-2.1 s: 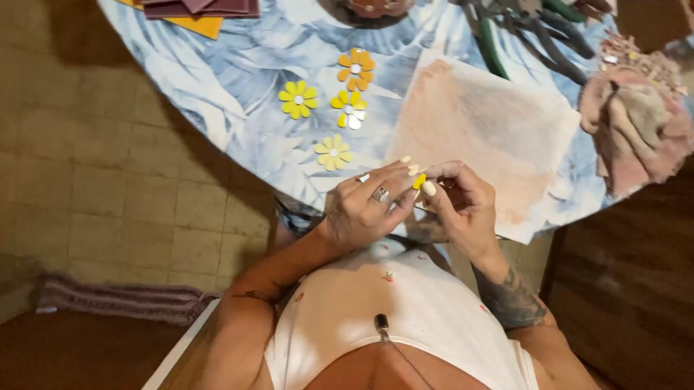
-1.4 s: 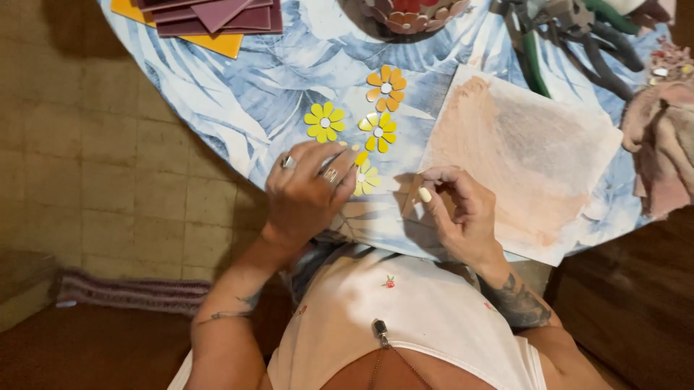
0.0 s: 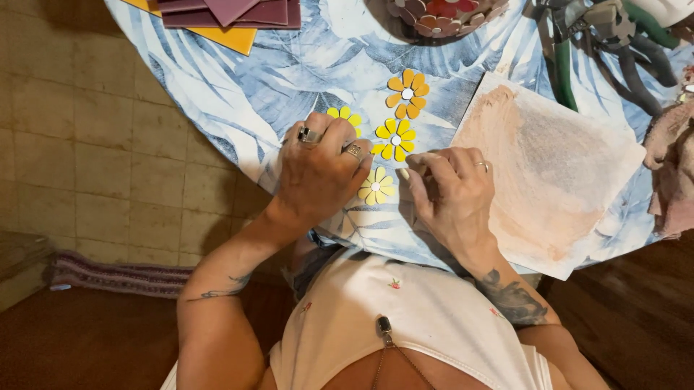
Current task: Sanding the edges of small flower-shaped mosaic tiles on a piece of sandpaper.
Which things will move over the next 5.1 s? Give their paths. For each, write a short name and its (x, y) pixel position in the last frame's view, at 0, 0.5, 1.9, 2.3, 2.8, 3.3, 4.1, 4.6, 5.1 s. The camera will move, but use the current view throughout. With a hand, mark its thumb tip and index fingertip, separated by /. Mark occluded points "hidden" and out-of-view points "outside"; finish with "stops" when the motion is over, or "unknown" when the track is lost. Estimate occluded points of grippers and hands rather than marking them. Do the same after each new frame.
yellow petal tile: (400, 154) (400, 154) (400, 154) (400, 154) (398, 159) (429, 181) (529, 256) (527, 248) (527, 246)
left hand: (368, 148)/(358, 150) (365, 147)/(359, 151) (371, 148)/(367, 148) (380, 158)/(374, 154) (380, 157)/(376, 152) (410, 182)/(428, 164) (572, 283)/(544, 282) (558, 295)/(570, 265) (545, 280)/(571, 273)
right hand: (408, 170)/(417, 162) (400, 164)/(411, 159) (399, 166)/(413, 163) (399, 167)/(412, 164) (400, 166)/(412, 163) (436, 193)/(455, 191) (574, 305)/(580, 281) (564, 270)/(544, 279) (565, 264)/(553, 279)

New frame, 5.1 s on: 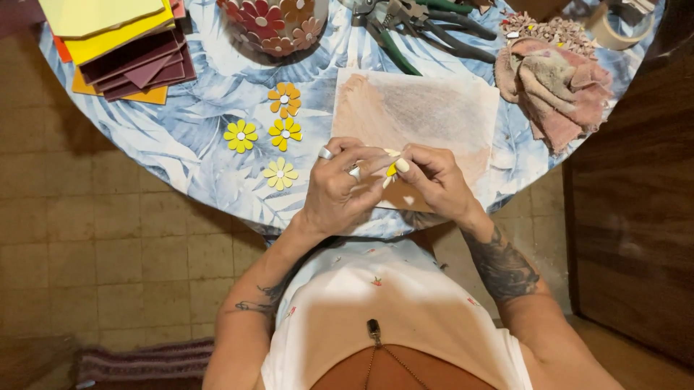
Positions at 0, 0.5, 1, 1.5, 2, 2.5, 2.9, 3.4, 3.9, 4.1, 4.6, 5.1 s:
yellow petal tile: (391, 170) (408, 174) hidden hidden hidden hidden hidden hidden hidden hidden hidden (439, 161)
left hand: (386, 179)/(395, 163) (399, 199)/(391, 183) (402, 229)/(404, 187) (403, 240)/(405, 189) (404, 245)/(409, 187) (405, 246)/(410, 187) (406, 243)/(409, 188) (406, 248)/(409, 186) (410, 248)/(409, 186) (411, 247)/(410, 185) (417, 242)/(409, 187) (422, 190)/(423, 157)
right hand: (397, 161)/(404, 182) (409, 169)/(417, 177) (389, 136)/(396, 138) (450, 187)/(457, 188) (432, 164)/(430, 160) (384, 114)/(384, 113) (408, 132)/(407, 137) (443, 169)/(447, 173) (437, 167)/(440, 169) (415, 146)/(419, 149) (465, 173)/(470, 178) (445, 153)/(438, 167)

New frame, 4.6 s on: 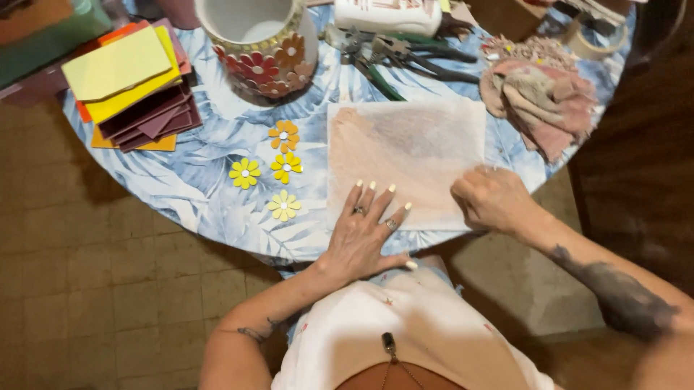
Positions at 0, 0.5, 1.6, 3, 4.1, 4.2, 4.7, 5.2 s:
yellow petal tile: hidden (431, 183) (414, 185) hidden hidden hidden hidden hidden
left hand: (420, 264)/(407, 211) (418, 212)/(415, 181) (417, 196)/(414, 173) (411, 259)/(408, 208) (415, 269)/(411, 206) (416, 265)/(411, 205) (413, 265)/(408, 204) (419, 269)/(411, 207)
right hand: (460, 192)/(467, 196) (435, 175)/(431, 189) (416, 193)/(412, 213) (361, 138)/(362, 138) (432, 192)/(431, 190) (381, 154)/(381, 155) (439, 198)/(442, 194) (496, 210)/(486, 204)

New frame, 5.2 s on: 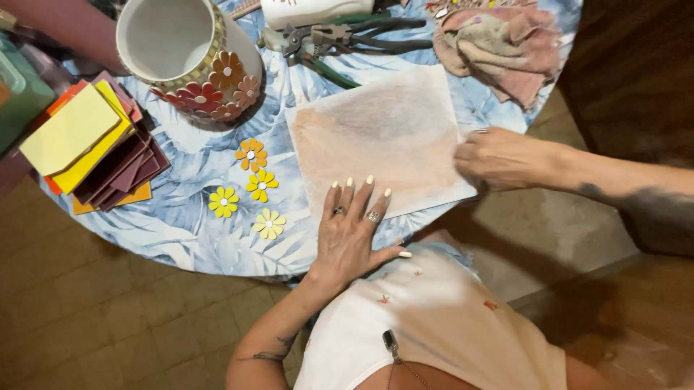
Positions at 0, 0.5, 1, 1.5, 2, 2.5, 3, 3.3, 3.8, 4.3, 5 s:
yellow petal tile: hidden (410, 177) (391, 189) hidden hidden hidden hidden hidden hidden (392, 157) hidden
left hand: (412, 255)/(389, 194) (397, 200)/(392, 172) (387, 197)/(386, 189) (389, 231)/(371, 196) (393, 248)/(370, 199) (396, 248)/(369, 197) (393, 249)/(368, 197) (396, 250)/(370, 196) (396, 248)/(369, 196) (383, 222)/(364, 188) (387, 225)/(361, 185)
right hand: (482, 173)/(470, 170) (417, 176)/(428, 192) (397, 175)/(410, 192) (391, 166)/(399, 167) (310, 167)/(315, 162) (354, 161)/(354, 156) (399, 142)/(404, 140) (345, 155)/(345, 154) (315, 162)/(320, 157) (396, 150)/(407, 160) (421, 150)/(429, 146)

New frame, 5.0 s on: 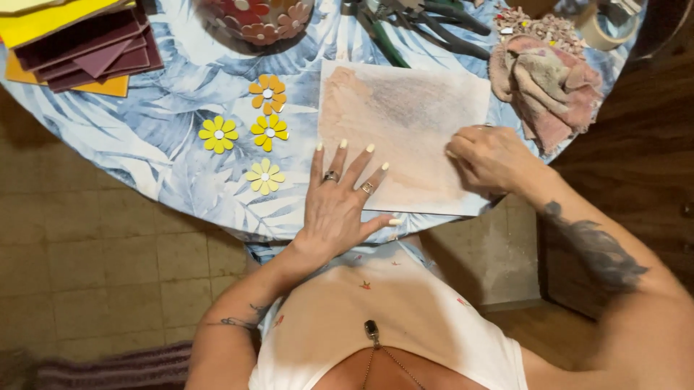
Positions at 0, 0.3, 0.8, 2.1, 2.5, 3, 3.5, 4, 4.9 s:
yellow petal tile: hidden hidden hidden (402, 167) (407, 165) (400, 176) (394, 177) (403, 169) (415, 158)
left hand: (399, 218)/(385, 169) (394, 224)/(383, 169) (395, 227)/(383, 170) (400, 198)/(402, 162) (392, 189)/(393, 155) (397, 186)/(399, 163) (394, 186)/(394, 167) (381, 221)/(370, 177) (388, 192)/(386, 160)
right hand: (452, 156)/(460, 155) (343, 128)/(348, 127) (406, 142)/(407, 142) (403, 159)/(413, 176) (409, 150)/(416, 175) (399, 161)/(408, 183) (394, 175)/(401, 194) (415, 175)/(423, 177) (422, 164)/(429, 167)

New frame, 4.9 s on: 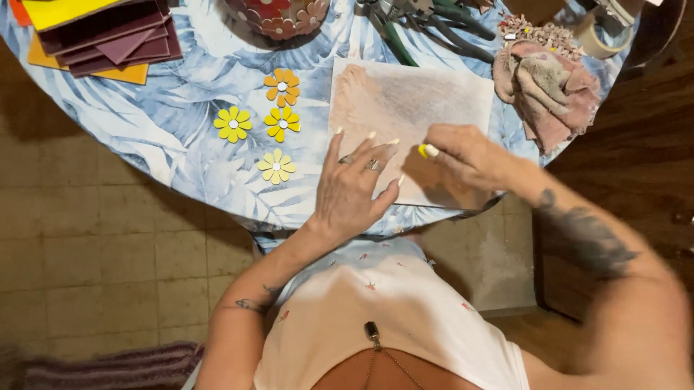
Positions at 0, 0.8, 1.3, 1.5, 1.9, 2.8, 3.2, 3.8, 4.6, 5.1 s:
yellow petal tile: (423, 151) (407, 153) hidden hidden hidden (417, 147) (408, 151) hidden hidden hidden
left hand: (397, 181)/(397, 150) (401, 162)/(403, 149) (388, 210)/(383, 168) (384, 214)/(383, 169) (384, 216)/(383, 166) (389, 176)/(384, 146) (401, 161)/(403, 146) (399, 189)/(392, 162) (390, 215)/(386, 171) (390, 220)/(386, 171)
right hand: (430, 156)/(435, 160) (410, 150)/(419, 167) (385, 146)/(392, 150) (345, 70)/(358, 83) (427, 162)/(435, 169) (425, 152)/(430, 159) (413, 151)/(416, 166) (437, 168)/(448, 164) (455, 173)/(455, 171) (359, 96)/(367, 98)

